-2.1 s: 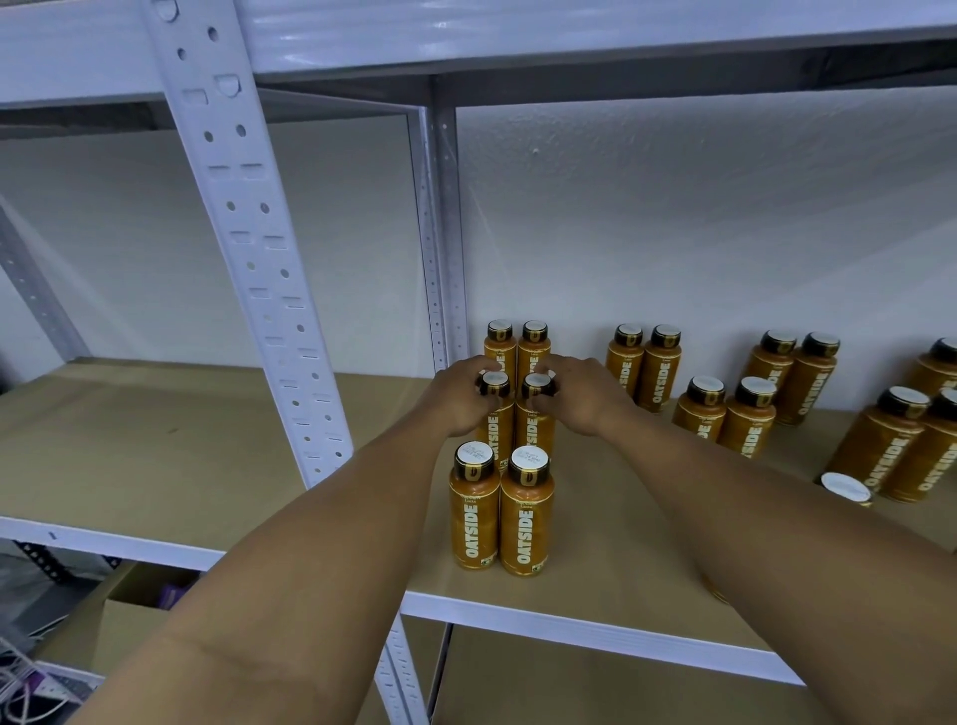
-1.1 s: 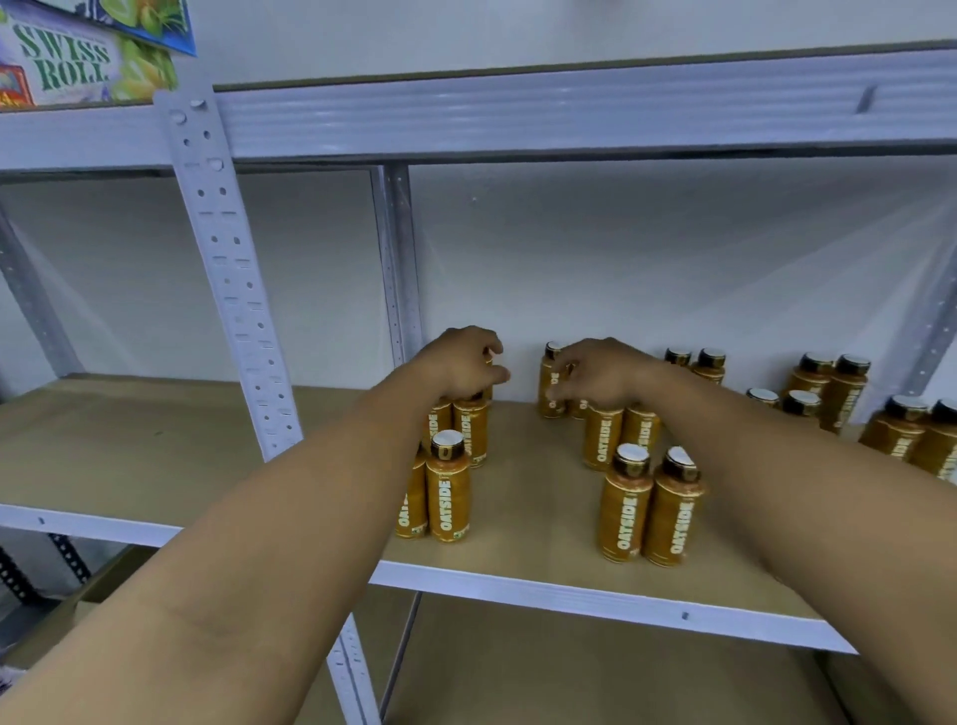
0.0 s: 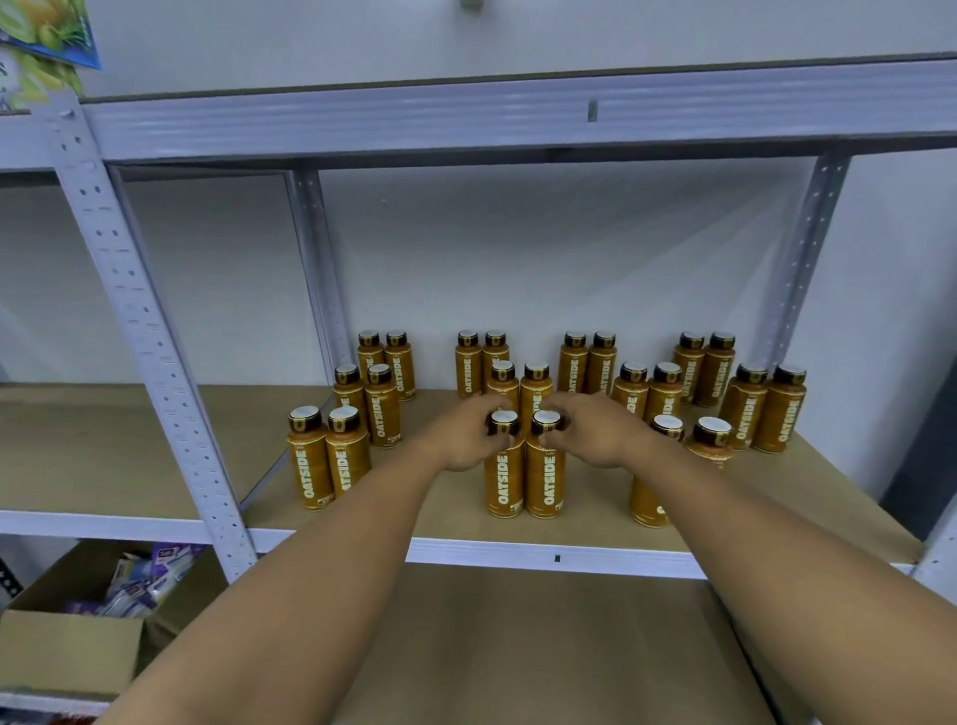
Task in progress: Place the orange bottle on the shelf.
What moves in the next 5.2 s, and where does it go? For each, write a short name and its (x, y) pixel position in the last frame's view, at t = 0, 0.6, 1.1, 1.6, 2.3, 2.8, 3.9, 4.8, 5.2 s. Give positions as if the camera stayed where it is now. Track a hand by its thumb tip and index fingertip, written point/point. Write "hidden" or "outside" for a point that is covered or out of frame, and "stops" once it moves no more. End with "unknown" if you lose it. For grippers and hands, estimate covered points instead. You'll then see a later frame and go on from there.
orange Oatside bottle: (504, 466) (502, 466) (476, 466) (453, 465) stops
orange Oatside bottle: (546, 466) (543, 465) (515, 465) (493, 465) stops
left hand: (515, 439)/(518, 411) (508, 437)/(513, 408) (482, 437)/(488, 406) (456, 433)/(464, 403) (452, 432)/(459, 405) (453, 433)/(459, 404) (454, 434)/(460, 405) (487, 370)/(487, 345) (498, 383)/(504, 347)
right hand: (539, 436)/(537, 401) (536, 436)/(534, 406) (509, 435)/(507, 404) (486, 435)/(485, 405) (479, 434)/(482, 404) (478, 433)/(482, 403) (478, 433)/(484, 403) (531, 366)/(539, 348) (528, 375)/(533, 344)

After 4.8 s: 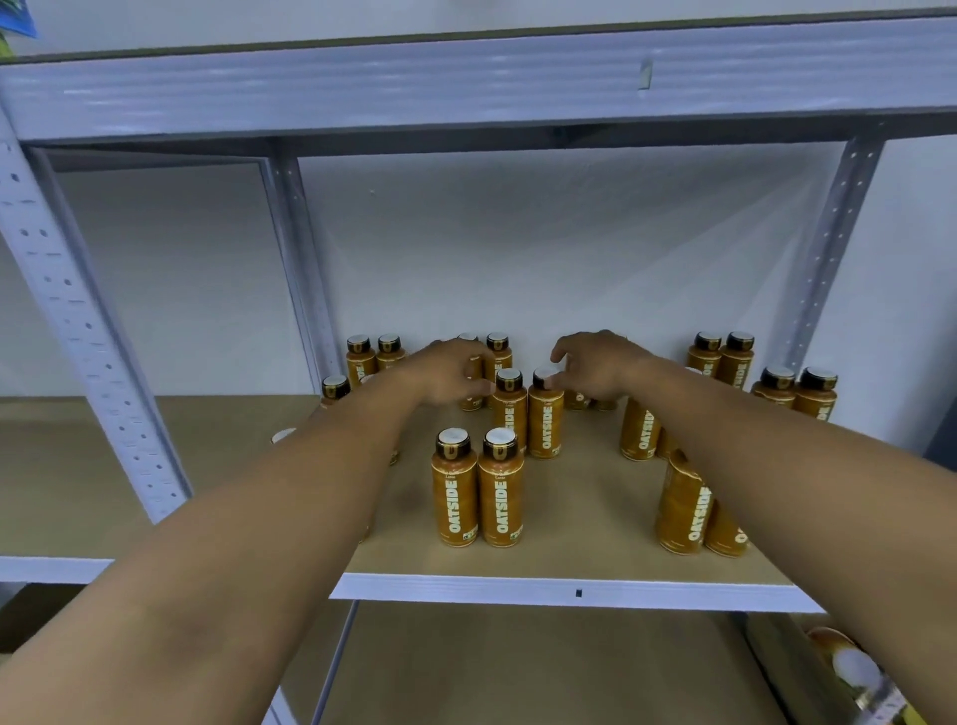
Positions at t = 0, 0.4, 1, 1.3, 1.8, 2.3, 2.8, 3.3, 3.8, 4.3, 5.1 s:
orange Oatside bottle: (510, 408) (511, 409) (511, 408) (510, 409) (486, 413) (470, 411) (468, 412) (468, 411) (468, 412) (469, 411) (486, 412)
orange Oatside bottle: (546, 416) (547, 407) (543, 403) (543, 405) (519, 410) (505, 409) (503, 410) (504, 410) (504, 412) (505, 412) (512, 419)
left hand: (497, 384)/(494, 353) (506, 395)/(510, 354) (513, 394)/(512, 372) (511, 396)/(511, 370) (487, 402)/(488, 378) (473, 404)/(475, 379) (472, 402)/(473, 376) (470, 401)/(473, 376) (469, 402)/(472, 376) (473, 403)/(474, 374) (602, 379)/(595, 346)
right hand: (545, 377)/(551, 355) (539, 385)/(542, 350) (544, 388)/(544, 370) (543, 389)/(540, 367) (521, 398)/(517, 372) (505, 401)/(503, 373) (503, 398)/(502, 370) (502, 398)/(502, 368) (504, 398)/(503, 368) (497, 399)/(501, 370) (638, 373)/(628, 357)

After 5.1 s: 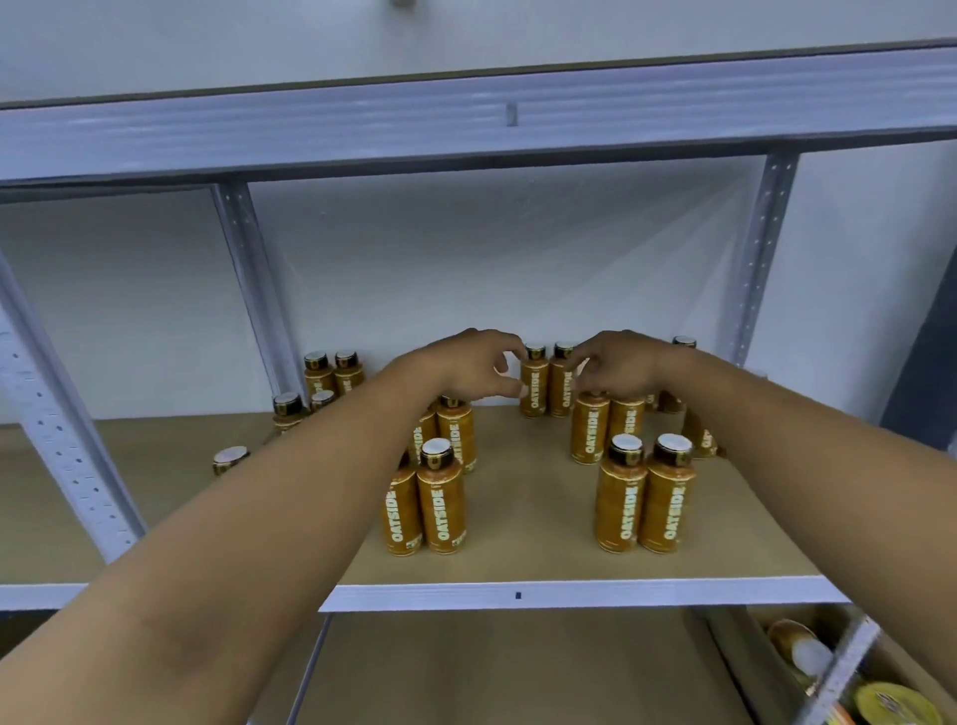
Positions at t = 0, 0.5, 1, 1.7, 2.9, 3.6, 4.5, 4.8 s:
orange Oatside bottle: (621, 496) (621, 496) (622, 498) (587, 499) (563, 497) stops
orange Oatside bottle: (667, 496) (667, 496) (679, 499) (640, 500) (609, 498) stops
left hand: (529, 388)/(527, 356) (636, 465)/(627, 428) (644, 474)/(640, 438) (601, 482)/(601, 435) (572, 481)/(575, 432) (572, 480)/(574, 431) (576, 476)/(574, 424) (582, 404)/(568, 376)
right hand: (567, 381)/(562, 366) (662, 439)/(652, 415) (672, 469)/(655, 433) (636, 471)/(626, 429) (609, 470)/(606, 429) (610, 469)/(606, 425) (607, 467)/(602, 424) (621, 398)/(619, 378)

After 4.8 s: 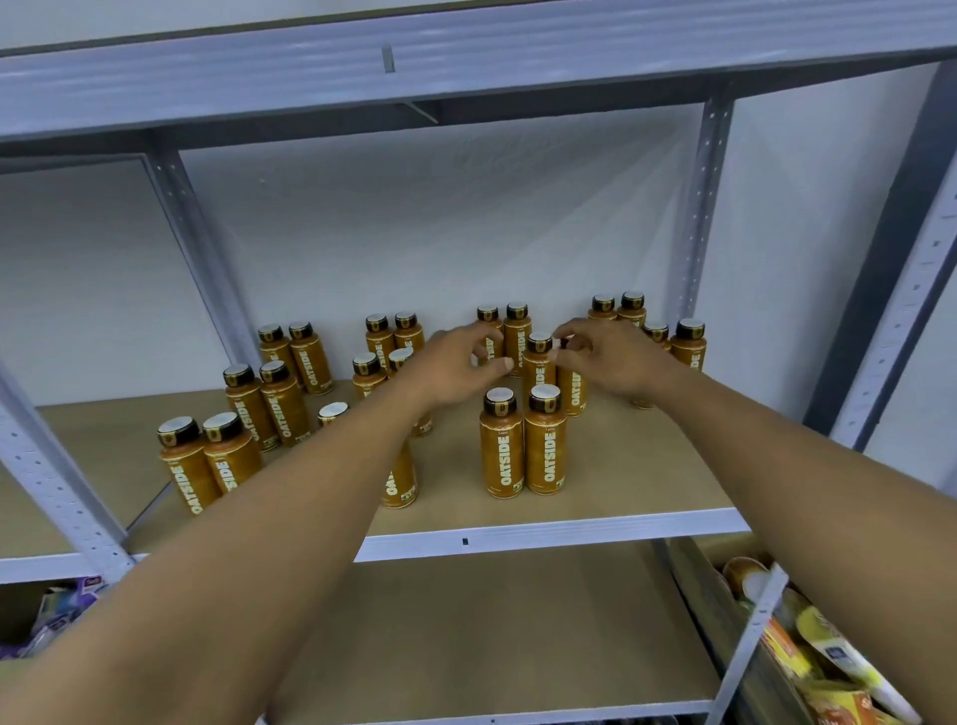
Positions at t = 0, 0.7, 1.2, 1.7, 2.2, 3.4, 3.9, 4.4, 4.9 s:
orange Oatside bottle: (538, 363) (538, 363) (539, 367) (515, 372) (498, 372) (494, 374) (494, 374) (493, 374) (495, 357)
orange Oatside bottle: (573, 384) (573, 384) (568, 360) (545, 359) (529, 363) (526, 366) (526, 367) (527, 368) (537, 348)
left hand: (511, 356)/(502, 332) (540, 356)/(536, 319) (541, 356)/(541, 331) (518, 362)/(516, 335) (501, 364)/(499, 339) (496, 365)/(496, 339) (496, 365)/(496, 341) (497, 366)/(495, 341) (506, 337)/(499, 320)
right hand: (550, 350)/(553, 332) (570, 343)/(571, 311) (571, 350)/(567, 326) (545, 355)/(541, 333) (528, 359)/(523, 334) (524, 360)/(521, 335) (522, 359)/(522, 336) (523, 360)/(521, 335) (534, 345)/(536, 321)

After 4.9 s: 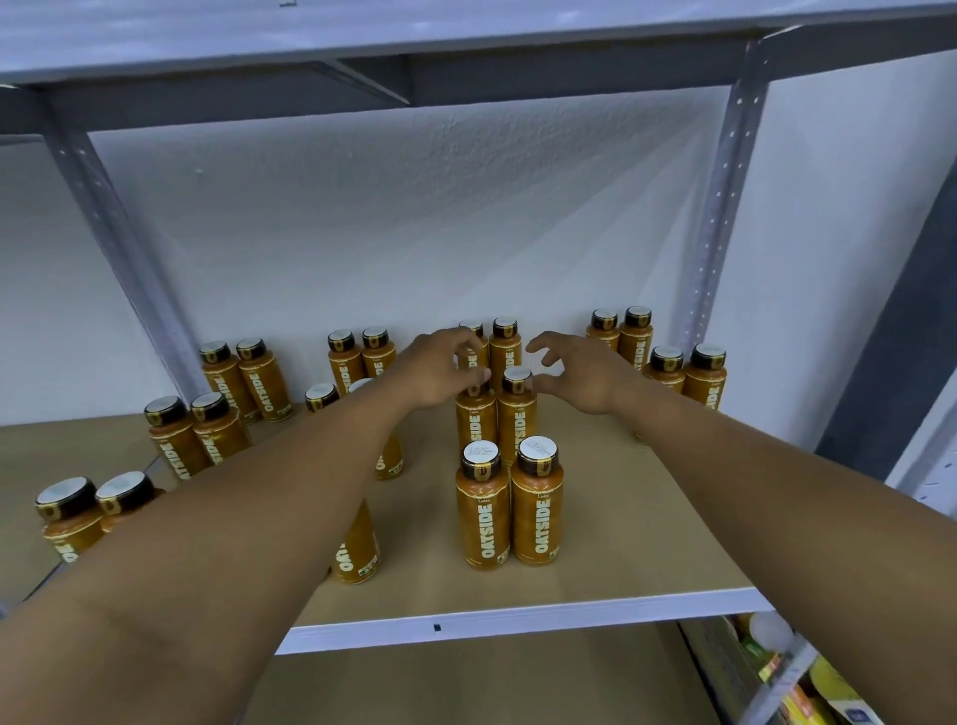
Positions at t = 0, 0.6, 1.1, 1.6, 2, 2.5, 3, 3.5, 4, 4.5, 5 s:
orange Oatside bottle: (664, 372) (664, 372) (672, 391) (672, 393) (670, 396) (659, 407) (653, 413) (647, 414) (640, 415) stops
orange Oatside bottle: (704, 380) (704, 380) (710, 390) (709, 391) (708, 395) (699, 403) (695, 407) (690, 409) stops
left hand: (490, 369)/(483, 346) (637, 356)/(631, 332) (679, 379)/(677, 333) (675, 382)/(674, 347) (672, 388)/(673, 354) (662, 392)/(661, 359) (657, 397)/(654, 365) (650, 397)/(649, 365) (647, 399)/(644, 366) (647, 399)/(646, 364) (657, 399)/(646, 361)
right hand: (525, 379)/(527, 347) (690, 344)/(687, 328) (715, 365)/(714, 336) (703, 368)/(700, 339) (701, 375)/(695, 344) (692, 384)/(687, 350) (686, 388)/(682, 357) (684, 391)/(679, 357) (679, 392)/(675, 357) (680, 390)/(676, 356) (684, 392)/(685, 347)

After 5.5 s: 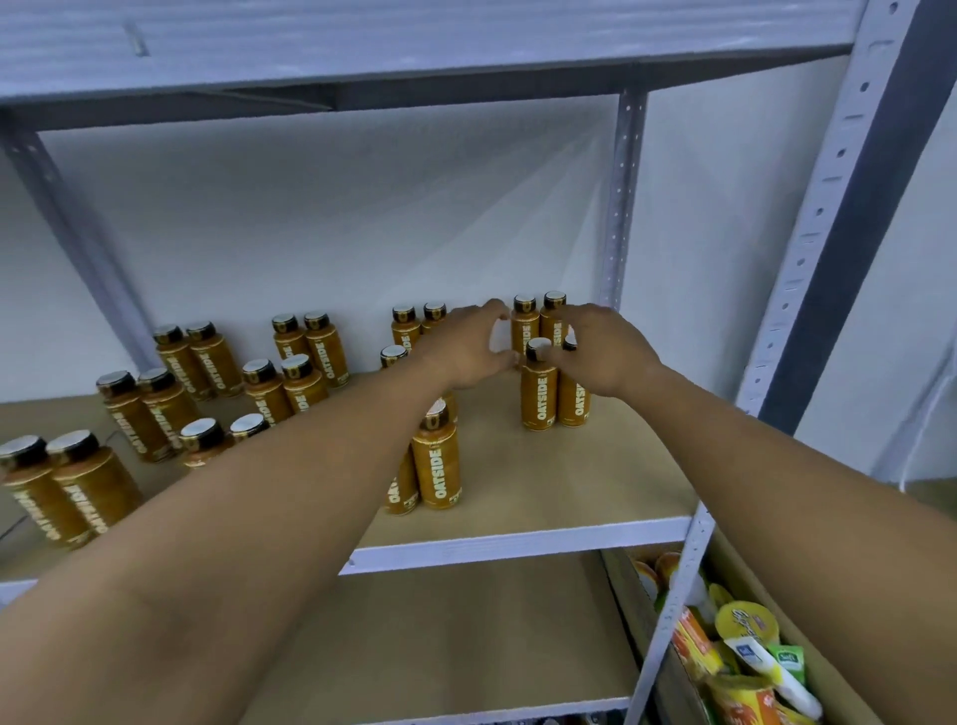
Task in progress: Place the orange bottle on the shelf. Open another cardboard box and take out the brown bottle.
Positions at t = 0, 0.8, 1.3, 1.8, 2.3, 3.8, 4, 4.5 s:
left hand: (521, 355)/(508, 311) outside/(298, 641) outside outside outside outside outside outside
right hand: (539, 344)/(548, 318) (367, 721)/(408, 666) outside outside outside outside outside outside

